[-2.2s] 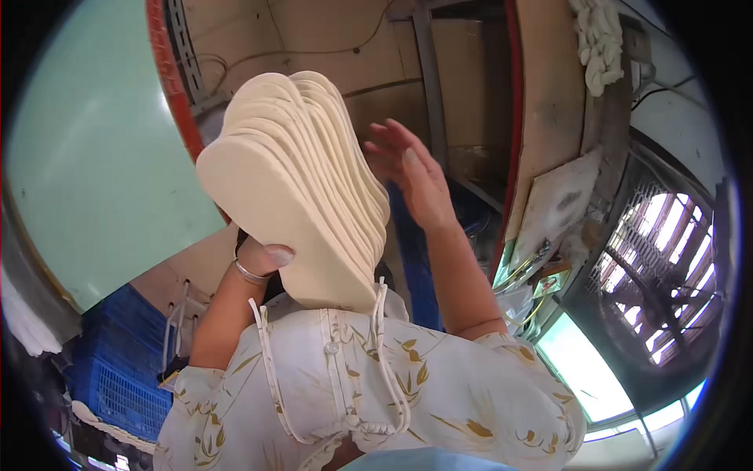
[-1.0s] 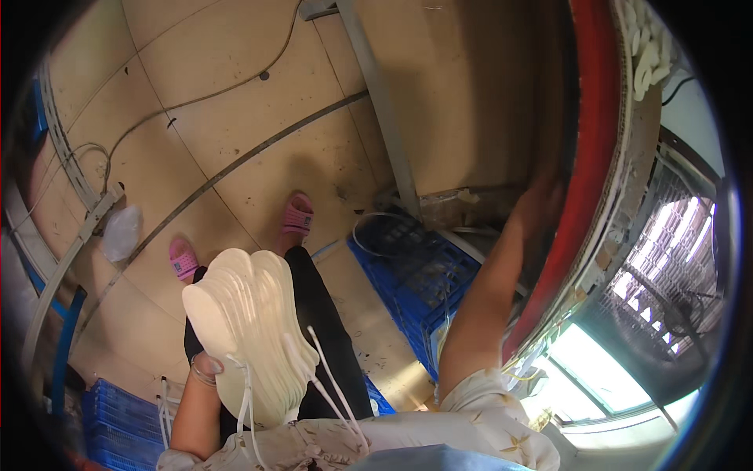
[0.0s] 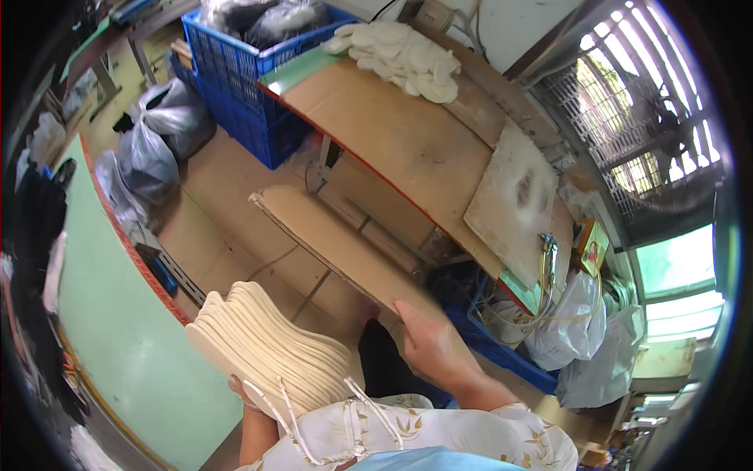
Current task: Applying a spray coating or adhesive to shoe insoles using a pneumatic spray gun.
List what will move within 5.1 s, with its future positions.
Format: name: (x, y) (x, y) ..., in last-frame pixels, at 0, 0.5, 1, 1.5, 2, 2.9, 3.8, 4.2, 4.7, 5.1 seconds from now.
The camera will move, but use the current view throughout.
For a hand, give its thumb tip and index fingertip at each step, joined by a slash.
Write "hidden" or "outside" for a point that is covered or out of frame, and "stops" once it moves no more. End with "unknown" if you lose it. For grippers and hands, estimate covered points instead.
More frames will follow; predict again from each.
stack of cream insoles: (271, 351) (186, 394) (210, 304) (246, 238) (277, 127) (399, 92) (464, 157) (467, 161) (483, 150) (485, 154)
brown cardboard sheet: (347, 253) outside (372, 54) (381, 76) (376, 81) (385, 74) stops
left hand: (227, 381)/(245, 333) (148, 420)/(154, 364) (157, 319)/(172, 280) (200, 232)/(217, 218) (231, 110)/(253, 106) (388, 67)/(395, 89) (472, 138)/(463, 154) (470, 154)/(447, 135) (487, 184)/(477, 141) (479, 170)/(474, 132)
right hand: (409, 327)/(400, 305) (618, 171)/(618, 99) (348, 103)/(341, 83) (373, 138)/(389, 115) (439, 132)/(422, 146) (433, 136)/(443, 146) (475, 179)/(464, 189) (481, 199)/(475, 202) (484, 222)/(480, 222) (507, 244)/(502, 242)

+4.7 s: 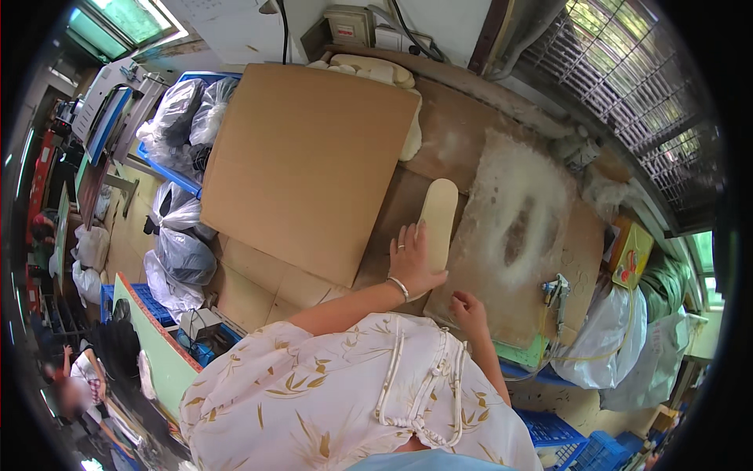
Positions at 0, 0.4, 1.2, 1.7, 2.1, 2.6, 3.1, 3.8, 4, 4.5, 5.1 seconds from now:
stack of cream insoles: (437, 226) (443, 242) (428, 240) (426, 242) (448, 254) (486, 278) stops
brown cardboard sheet: (308, 167) (308, 167) (308, 167) (308, 167) (308, 167) (308, 167) (308, 167) (309, 165) (338, 176) (355, 214) (351, 209)
metal spray gun: (558, 293) (558, 293) (558, 293) (558, 293) (566, 302) (583, 315) stops
left hand: (442, 274)/(422, 224) (428, 262)/(412, 219) (403, 214)/(415, 225) (406, 212)/(409, 221) (430, 228)/(425, 236) (474, 259)/(467, 264) (465, 248)/(462, 256) (356, 240)/(357, 207) (378, 260)/(385, 227) (401, 301)/(389, 280) (295, 289)/(312, 301)
right hand: (455, 300)/(456, 293) (489, 314)/(488, 306) (448, 244)/(449, 237) (533, 320)/(540, 322) (543, 325)/(543, 325) (562, 333)/(562, 332) (560, 331)/(564, 328) (564, 331)/(566, 329) stops

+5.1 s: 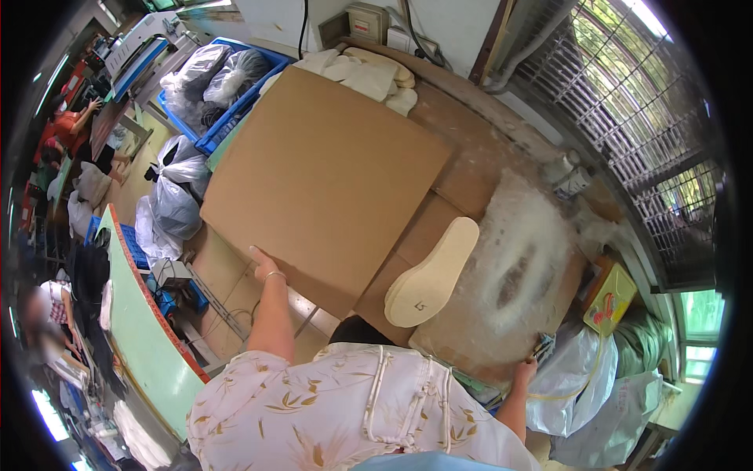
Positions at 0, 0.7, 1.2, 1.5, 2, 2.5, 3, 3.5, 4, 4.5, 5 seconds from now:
stack of cream insoles: (433, 273) (433, 273) (433, 273) (433, 273) (438, 275) (440, 279) (441, 285) (441, 285) (446, 279) (423, 262) (420, 262)
metal spray gun: (544, 347) (544, 349) (566, 370) (527, 337) (520, 336) (552, 365) (540, 345) (530, 330) (535, 334) stops
left hand: (255, 247)/(270, 266) (267, 250)/(278, 268) (271, 201)/(253, 193) (343, 214)/(331, 190) (416, 309)/(398, 264) (409, 298)/(397, 258) (406, 288)/(385, 258) (390, 289)/(396, 275) (423, 299)/(420, 269) (400, 269)/(402, 247) (383, 264)/(388, 242)
right hand: (525, 362)/(526, 359) (526, 363)/(526, 363) (535, 388)/(539, 384) (497, 356)/(503, 354) (509, 353)/(517, 354) (541, 375)/(543, 364) (533, 353)/(531, 346) (517, 348)/(524, 349) (482, 327)/(481, 316) (415, 293)/(421, 286) (417, 278)/(434, 276)

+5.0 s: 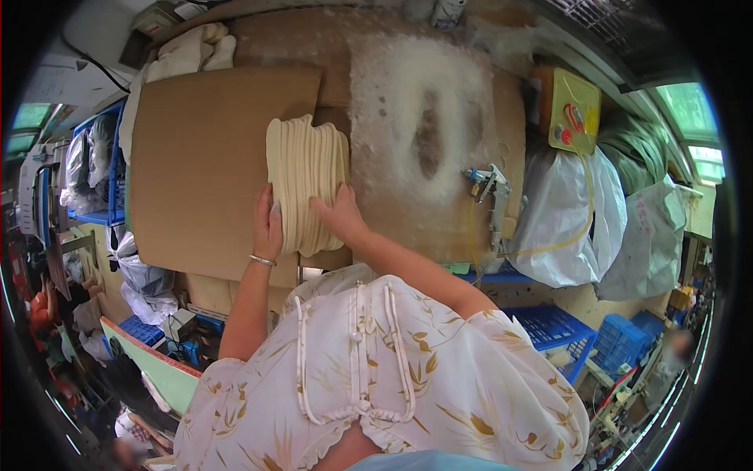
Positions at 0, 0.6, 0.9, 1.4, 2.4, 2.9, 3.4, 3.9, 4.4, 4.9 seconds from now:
metal spray gun: (492, 188) (492, 188) (492, 188) (492, 188) (492, 188) (489, 185) (487, 191) (547, 215) (547, 185) (494, 146)
single cream insole: hidden hidden hidden hidden (310, 198) (394, 175) (455, 133) (445, 138) (443, 137) (436, 136)
left hand: (275, 210)/(270, 187) (277, 211)/(271, 188) (277, 210)/(273, 189) (259, 194)/(287, 184) (311, 245)/(285, 227) (340, 195)/(336, 181) (399, 158)/(394, 145) (418, 178)/(413, 177) (424, 180)/(424, 185) (428, 184)/(428, 188)
right hand: (315, 202)/(341, 185) (314, 174)/(346, 161) (325, 158)/(357, 160) (332, 204)/(336, 173) (424, 208)/(432, 187) (488, 211)/(497, 209) (480, 207)/(478, 204) (543, 231)/(536, 219) (548, 192)/(526, 192) (487, 155)/(479, 168)

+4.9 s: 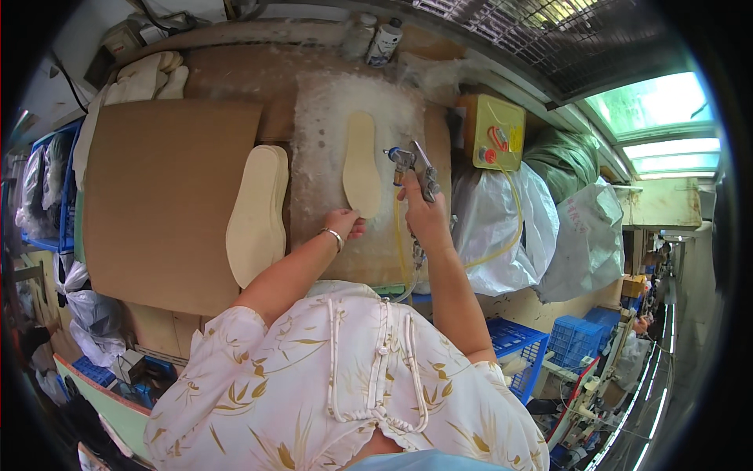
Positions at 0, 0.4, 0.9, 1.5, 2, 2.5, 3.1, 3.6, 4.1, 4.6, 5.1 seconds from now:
metal spray gun: (414, 168) (419, 170) (420, 168) (415, 166) (417, 164) (427, 161) (452, 142) (450, 136) stops
right hand: (409, 177)/(402, 190) (414, 179)/(407, 189) (414, 175)/(408, 191) (409, 173)/(405, 189) (410, 174)/(405, 185) (420, 170)/(416, 184) (443, 145)/(438, 159) stops

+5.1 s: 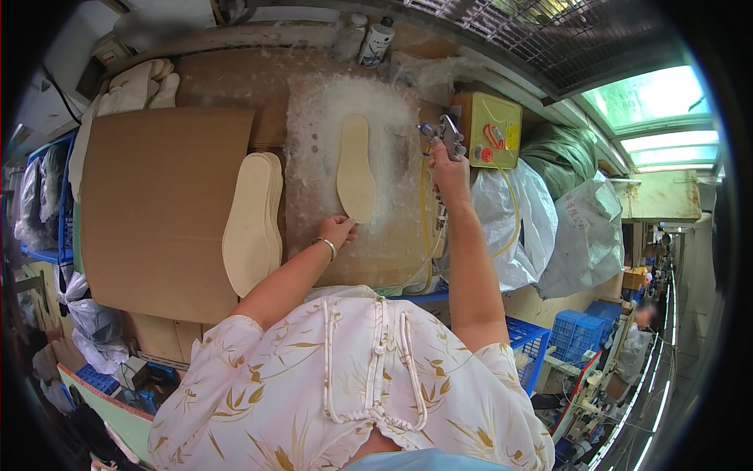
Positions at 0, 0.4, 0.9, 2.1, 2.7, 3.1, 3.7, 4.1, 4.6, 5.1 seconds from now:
metal spray gun: (444, 137) (451, 139) (450, 144) (422, 174) (417, 209) (418, 223) (413, 242) (413, 255) (423, 258) (425, 267)
right hand: (436, 141)/(433, 158) (442, 143)/(438, 162) (440, 149)/(436, 164) (413, 187)/(413, 194) (411, 223)/(411, 223) (412, 237)/(413, 235) (410, 257)/(412, 259) (410, 272)/(413, 272) (419, 273)/(422, 274) (421, 282)/(424, 280)

